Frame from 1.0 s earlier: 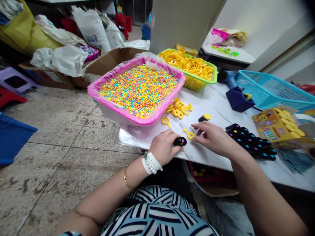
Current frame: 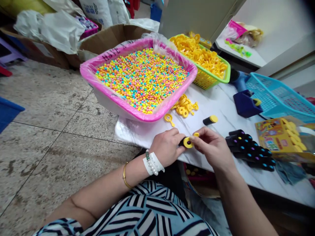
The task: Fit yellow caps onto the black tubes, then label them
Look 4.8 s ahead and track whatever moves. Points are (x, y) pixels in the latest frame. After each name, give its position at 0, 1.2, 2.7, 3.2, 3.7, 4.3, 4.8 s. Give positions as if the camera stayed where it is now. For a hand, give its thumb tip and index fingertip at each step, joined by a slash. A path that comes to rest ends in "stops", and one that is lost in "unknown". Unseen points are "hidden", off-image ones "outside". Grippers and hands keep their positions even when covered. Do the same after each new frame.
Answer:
black tube: (183, 142) (188, 147) (186, 145) (187, 149) (186, 146) (206, 122) (216, 111)
yellow flip cap: (189, 142) (193, 143) (192, 141) (191, 146) (190, 145) (212, 118) (222, 108)
yellow flip cap: (169, 119) (169, 119) (169, 119) (169, 119) (169, 119) (169, 119) (174, 125)
left hand: (188, 148)/(185, 143) (191, 139)/(186, 150) (193, 155)/(188, 144) (189, 153)/(185, 147) (187, 153)/(183, 147) (180, 140)/(180, 131) (170, 124)/(172, 125)
right hand: (193, 140)/(198, 141) (190, 136)/(190, 137) (192, 145)/(186, 135) (197, 141)/(190, 136) (187, 146)/(188, 142) (209, 118)/(210, 116) (212, 127)/(214, 116)

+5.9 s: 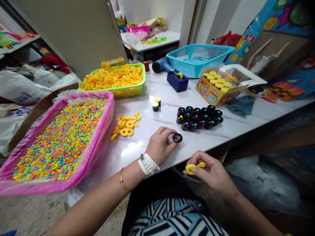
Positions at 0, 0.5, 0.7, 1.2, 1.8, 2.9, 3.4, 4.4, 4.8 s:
black tube: (177, 138) (160, 151) (144, 150) (113, 121) (107, 118) (148, 161) stops
yellow flip cap: (192, 168) (163, 158) (144, 156) (103, 126) (99, 122) (158, 160) (163, 158) (143, 161) (144, 160)
left hand: (174, 142)/(177, 134) (161, 161)/(156, 152) (136, 162)/(137, 149) (132, 169)/(131, 159) (132, 171)/(132, 161) (148, 170)/(144, 159) (147, 167)/(143, 156) (147, 166)/(144, 162) (139, 159)/(143, 165)
right hand: (188, 166)/(192, 167) (161, 166)/(159, 146) (140, 162)/(138, 147) (101, 133)/(97, 123) (92, 131)/(92, 120) (156, 161)/(152, 152) (161, 159)/(161, 156) (137, 158)/(144, 157) (138, 158)/(147, 157)

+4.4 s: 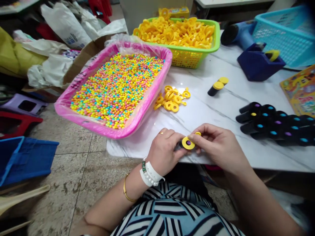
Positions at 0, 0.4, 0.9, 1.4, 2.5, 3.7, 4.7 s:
black tube: (182, 144) (188, 144) (188, 143) (186, 145) (206, 99) stops
yellow flip cap: (188, 142) (191, 142) (191, 140) (189, 142) (211, 93) stops
black tube: hidden hidden hidden hidden hidden (188, 143) (195, 147)
yellow flip cap: hidden hidden hidden hidden (240, 157) (220, 151) (199, 145)
left hand: (189, 149)/(185, 143) (187, 139)/(187, 146) (190, 149)/(190, 138) (187, 149)/(185, 142) (234, 123)/(236, 117) (189, 150)/(190, 140) (197, 145)/(195, 144)
right hand: (186, 136)/(191, 138) (188, 138)/(195, 140) (198, 134)/(195, 140) (186, 149)/(183, 135) (252, 152)/(230, 151) (223, 151)/(215, 143) (195, 138)/(191, 134)

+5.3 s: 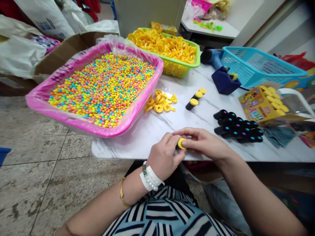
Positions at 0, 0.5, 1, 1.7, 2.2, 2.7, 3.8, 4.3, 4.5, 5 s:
black tube: (179, 144) (179, 143) (177, 136) (186, 118) stops
yellow flip cap: (182, 143) (183, 141) (182, 133) (191, 114) stops
black tube: hidden hidden hidden hidden hidden (212, 128) (195, 144) (196, 143) (194, 144) (198, 144)
yellow flip cap: hidden hidden hidden (159, 122) (216, 149) (221, 163) (202, 143) stops
left hand: (183, 148)/(184, 141) (182, 148)/(183, 141) (176, 148)/(179, 132) (162, 127)/(160, 125) (214, 145)/(216, 134) (218, 133)/(219, 126) (204, 147)/(203, 142) (203, 148)/(197, 146) stops
right hand: (182, 139)/(175, 136) (181, 141)/(178, 142) (179, 136)/(175, 133) (206, 149)/(202, 143) (219, 148)/(214, 140) (221, 162)/(222, 164) (204, 137)/(208, 141) (205, 135)/(210, 141) stops

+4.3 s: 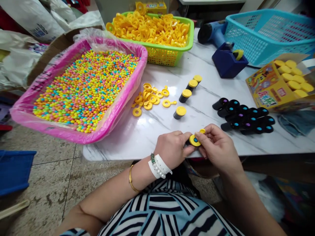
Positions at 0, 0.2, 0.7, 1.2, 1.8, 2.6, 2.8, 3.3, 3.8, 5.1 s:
black tube: (190, 141) (188, 142) (192, 142) (196, 142) (192, 145) (187, 114) (190, 113) stops
yellow flip cap: (195, 140) (194, 141) (196, 142) (199, 140) (195, 146) (191, 111) (194, 109) stops
black tube: hidden hidden hidden hidden hidden hidden hidden (232, 124) (232, 124) (187, 144)
yellow flip cap: (137, 112) (137, 112) (137, 112) (137, 112) (137, 112) (138, 115) (184, 144) (218, 148) (217, 154) (193, 143)
left hand: (195, 147)/(190, 145) (194, 147)/(188, 145) (195, 148)/(188, 144) (198, 138)/(194, 141) (193, 150)/(193, 145) (141, 125)/(143, 123) (174, 150)/(178, 152) (213, 133)/(213, 133) (240, 133)/(226, 121) (195, 149)/(191, 147)
right hand: (195, 134)/(202, 139) (195, 134)/(201, 139) (195, 136)/(203, 140) (196, 136)/(201, 141) (192, 142)/(198, 142) (200, 110)/(198, 109) (204, 140)/(197, 135) (219, 146)/(216, 141) (212, 154)/(211, 155) (195, 137)/(198, 140)

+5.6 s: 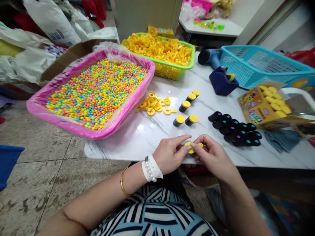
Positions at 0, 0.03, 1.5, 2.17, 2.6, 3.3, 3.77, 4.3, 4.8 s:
black tube: (186, 149) (186, 149) (190, 133) (192, 109) stops
yellow flip cap: (190, 147) (190, 147) (194, 131) (197, 104) stops
black tube: hidden hidden hidden hidden hidden (201, 126) (192, 135) (196, 138) (192, 140)
yellow flip cap: (168, 111) (168, 111) (168, 110) (169, 108) (208, 144) (215, 146) (198, 136) (201, 137) (197, 139)
left hand: (192, 148)/(194, 141) (193, 151)/(195, 141) (180, 133)/(173, 118) (172, 116)/(170, 109) (203, 145)/(205, 141) (202, 130)/(205, 124) (195, 140)/(199, 135) (199, 134)/(197, 136) (197, 142)/(196, 142)
right hand: (191, 143)/(195, 146) (192, 143)/(196, 146) (187, 136)/(194, 126) (185, 132)/(193, 116) (211, 144)/(204, 140) (221, 147)/(213, 145) (202, 132)/(202, 133) (199, 130)/(202, 134) (200, 131)/(197, 129)

